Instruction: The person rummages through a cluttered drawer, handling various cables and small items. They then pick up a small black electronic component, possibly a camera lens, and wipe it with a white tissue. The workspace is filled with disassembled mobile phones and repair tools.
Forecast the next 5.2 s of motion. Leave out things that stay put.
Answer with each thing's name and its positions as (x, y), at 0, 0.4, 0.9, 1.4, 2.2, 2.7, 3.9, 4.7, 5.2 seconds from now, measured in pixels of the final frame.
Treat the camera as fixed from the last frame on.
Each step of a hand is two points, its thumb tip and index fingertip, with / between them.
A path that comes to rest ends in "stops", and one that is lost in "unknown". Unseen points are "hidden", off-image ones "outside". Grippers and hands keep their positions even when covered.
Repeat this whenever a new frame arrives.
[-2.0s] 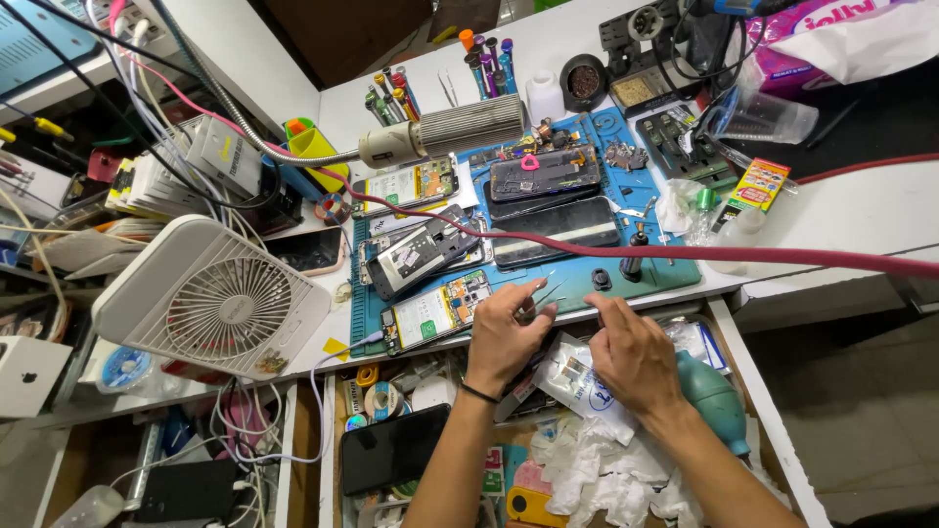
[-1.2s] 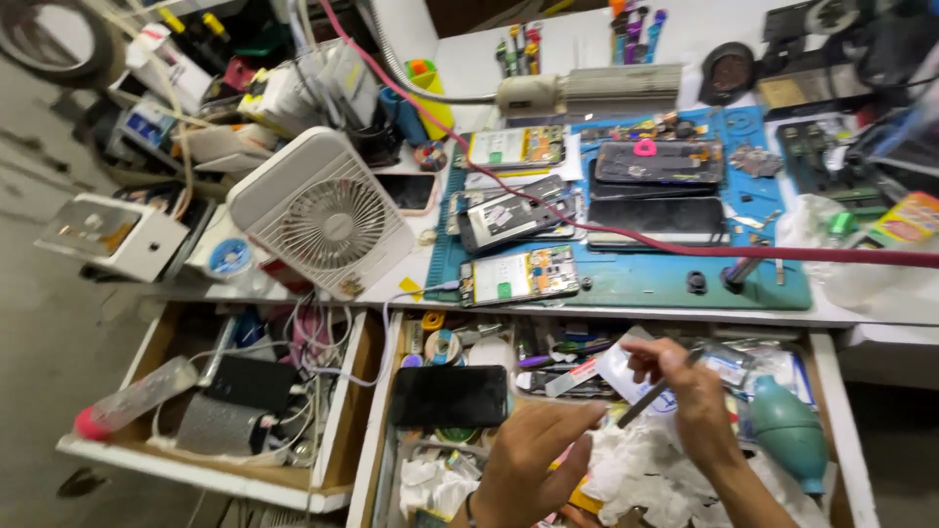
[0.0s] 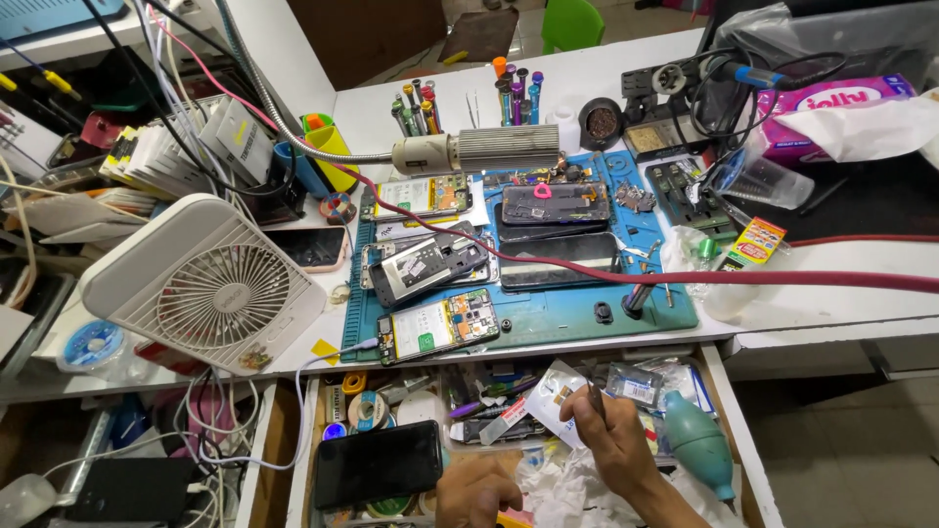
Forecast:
left hand: (489, 478)/(521, 508) (525, 468)/(505, 508) (519, 456)/(509, 441) (533, 465)/(492, 399) (501, 458)/(526, 437) (499, 445)/(520, 445) (510, 452)/(534, 438) (523, 466)/(537, 441) (526, 466)/(534, 441)

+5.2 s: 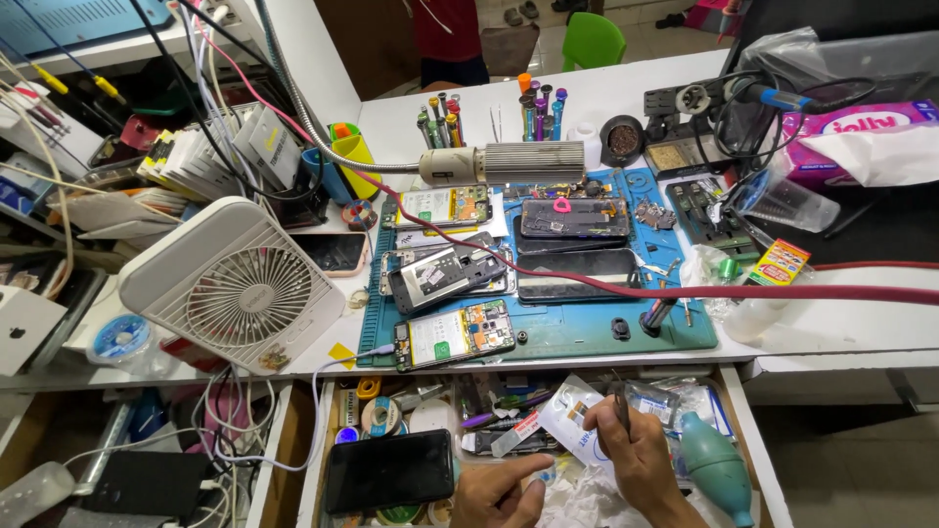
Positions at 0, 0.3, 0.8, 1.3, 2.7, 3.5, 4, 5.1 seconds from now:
dark metal tweezers: (622, 411) (624, 410) (626, 407) (639, 404) (651, 396) (652, 394) (659, 392) (668, 394)
tangled white charging cables: (235, 433) (235, 433) (235, 433) (235, 433) (235, 433) (235, 433) (204, 455) (103, 509)
left hand: (539, 481)/(548, 456) (539, 481)/(550, 455) (543, 482)/(552, 459) (525, 468)/(539, 436) (142, 463)/(146, 460) outside/(252, 503) (209, 485)/(207, 466) outside/(122, 511)
right hand: (603, 409)/(586, 434) (605, 408)/(587, 434) (607, 409)/(588, 433) (619, 405)/(600, 432) (627, 393)/(609, 419) (630, 390)/(610, 418) (635, 388)/(615, 416) (640, 386)/(627, 413)

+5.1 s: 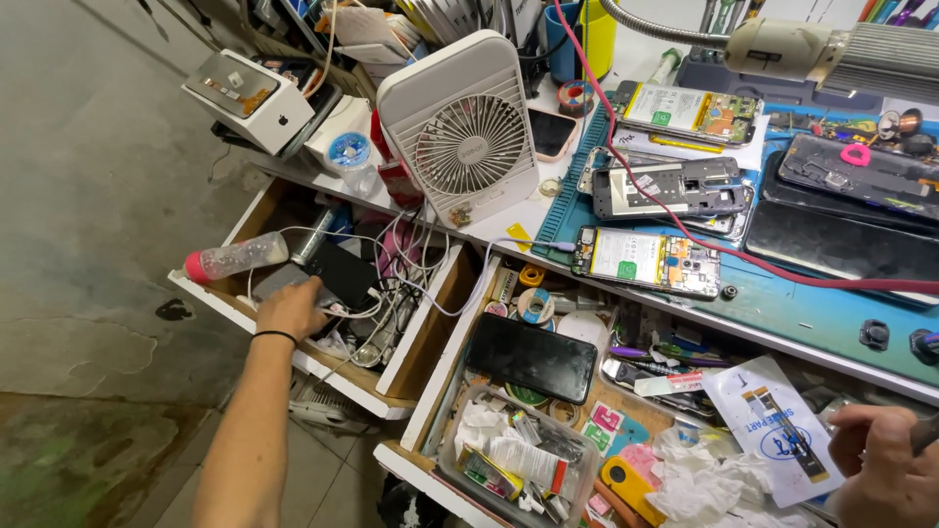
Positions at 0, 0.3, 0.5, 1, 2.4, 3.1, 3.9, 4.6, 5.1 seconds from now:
dark metal tweezers: (923, 433) (921, 436) (933, 437) outside stops
tangled white charging cables: (393, 286) (393, 286) (393, 286) (393, 286) (374, 267) (373, 269) (389, 297) (399, 291) (393, 282)
black power bank: (342, 274) (342, 274) (342, 274) (342, 274) (342, 274) (342, 274) (344, 287) (340, 291) (324, 289)
grey textured power bank: (286, 286) (305, 311) (303, 311) stops
left hand: (318, 318)/(318, 291) (292, 277)/(296, 276) (310, 321)/(320, 318) (439, 295)/(433, 257) (300, 233)/(298, 256) (299, 208)/(311, 229) (327, 273)/(337, 264) (344, 266)/(342, 276) (329, 259)/(326, 270)
right hand: (886, 407)/(835, 425) (893, 408)/(839, 431) (892, 414)/(838, 427) (903, 413)/(839, 428) (907, 411)/(845, 423) (904, 406)/(844, 421) stops

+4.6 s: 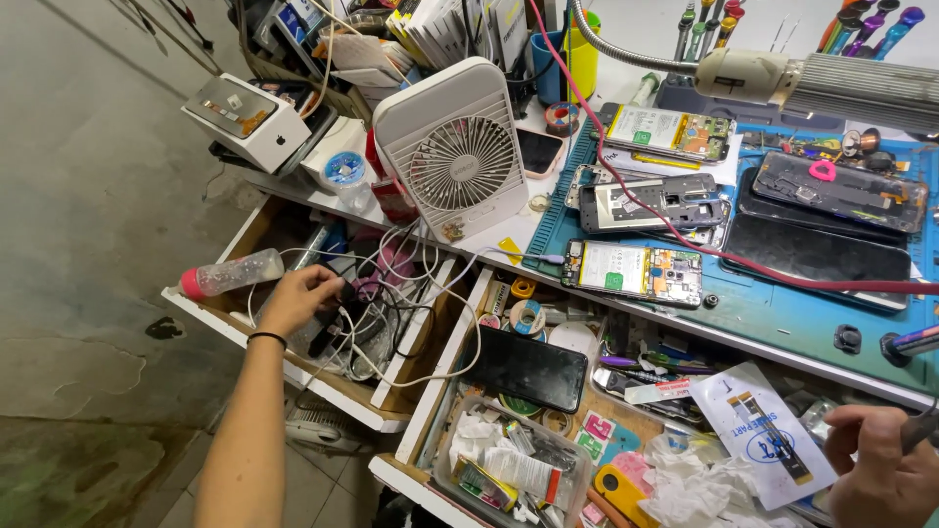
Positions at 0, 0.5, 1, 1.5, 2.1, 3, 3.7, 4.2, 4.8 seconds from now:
dark metal tweezers: (918, 428) (914, 428) (913, 423) (919, 426) (928, 430) (927, 430) outside (938, 438) (923, 433)
small round lamp with black cable: (362, 368) (357, 365) (373, 358) (361, 363) (350, 342) (321, 348) (263, 321) (202, 353) (253, 400)
tangled white charging cables: (395, 305) (390, 296) (410, 286) (410, 286) (410, 286) (394, 276) (355, 254) (338, 253) (354, 269)
black power bank: (337, 305) (322, 303) (337, 314) (317, 319) stops
opened phone with exposed battery: (632, 271) (632, 271) (632, 271) (632, 271) (632, 271) (632, 271) (632, 271) (627, 274) (607, 281)
left hand: (340, 282)/(338, 291) (325, 275)/(322, 285) (344, 275)/(336, 290) (351, 267)/(345, 280) (350, 263)/(345, 279) (315, 285)/(312, 288) (182, 207)/(185, 219) (100, 238)/(105, 248) (181, 298)/(192, 313)
right hand: (879, 406)/(830, 423) (880, 403)/(829, 422) (876, 403)/(826, 419) (878, 404)/(827, 422) (892, 409)/(835, 426) (886, 406)/(832, 425) (902, 412)/(843, 429) (901, 414)/(840, 428) (885, 412)/(830, 426)

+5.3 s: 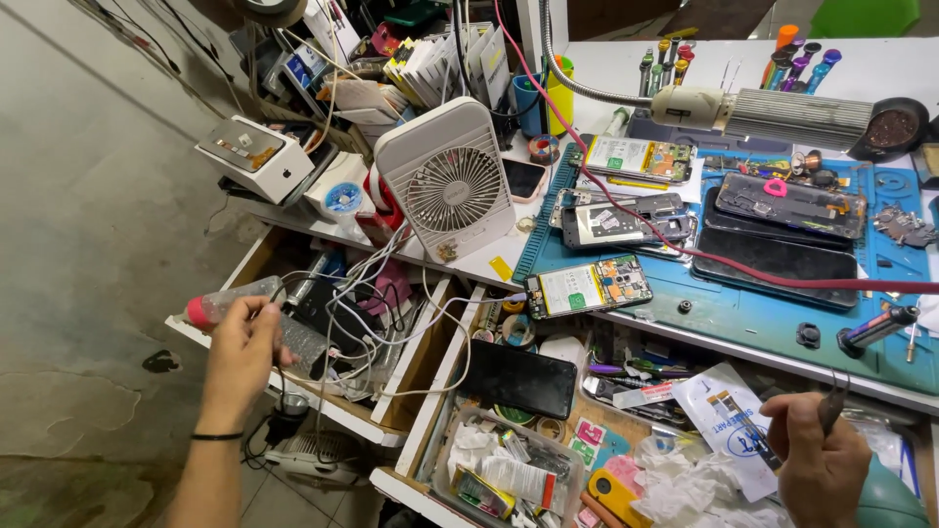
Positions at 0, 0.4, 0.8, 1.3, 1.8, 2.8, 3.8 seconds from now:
dark metal tweezers: (830, 408) (754, 413) (493, 443) (505, 413) (562, 427) (639, 350) outside
small round lamp with black cable: (291, 411) (434, 424) hidden hidden hidden (583, 374) (787, 499)
tangled white charging cables: (370, 293) (377, 291) (398, 300) (404, 306) (402, 307) (416, 300) (413, 305)
left hand: (275, 307)/(284, 310) (329, 321)/(327, 348) (422, 344)/(428, 357) (391, 321)/(387, 334) (388, 309)/(383, 319) (416, 325)/(409, 276) (402, 291)/(401, 296)
right hand: (801, 395)/(762, 415) (733, 403)/(701, 427) (470, 450)/(482, 458) (482, 379)/(498, 417) (537, 381)/(555, 434) (645, 286)/(634, 336) (889, 494)/outside

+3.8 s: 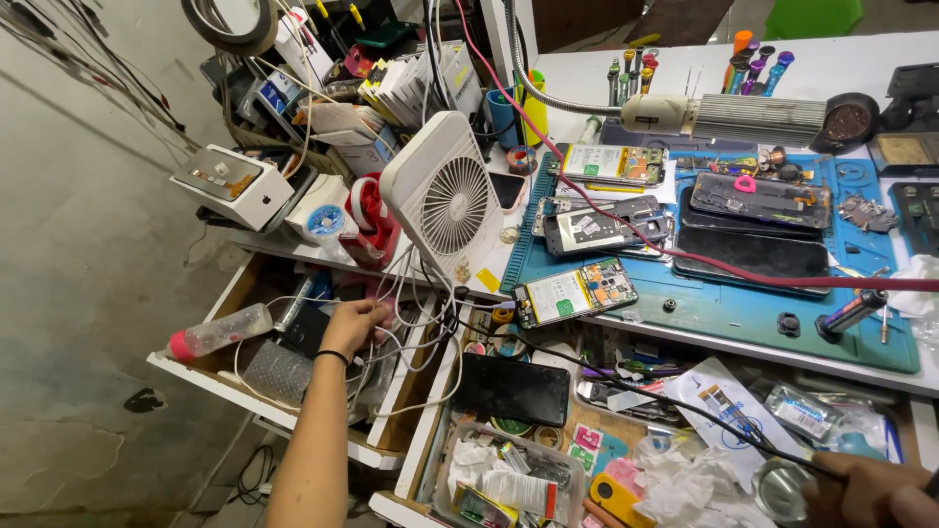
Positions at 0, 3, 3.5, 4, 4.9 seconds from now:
dark metal tweezers: (930, 488) hidden hidden (648, 512) outside
tangled white charging cables: (403, 323) (420, 311) (415, 327) (404, 318) (404, 318)
left hand: (391, 309)/(391, 314) (419, 293)/(430, 288) (425, 324)/(433, 303) (464, 335)/(464, 343) (405, 327)/(416, 333)

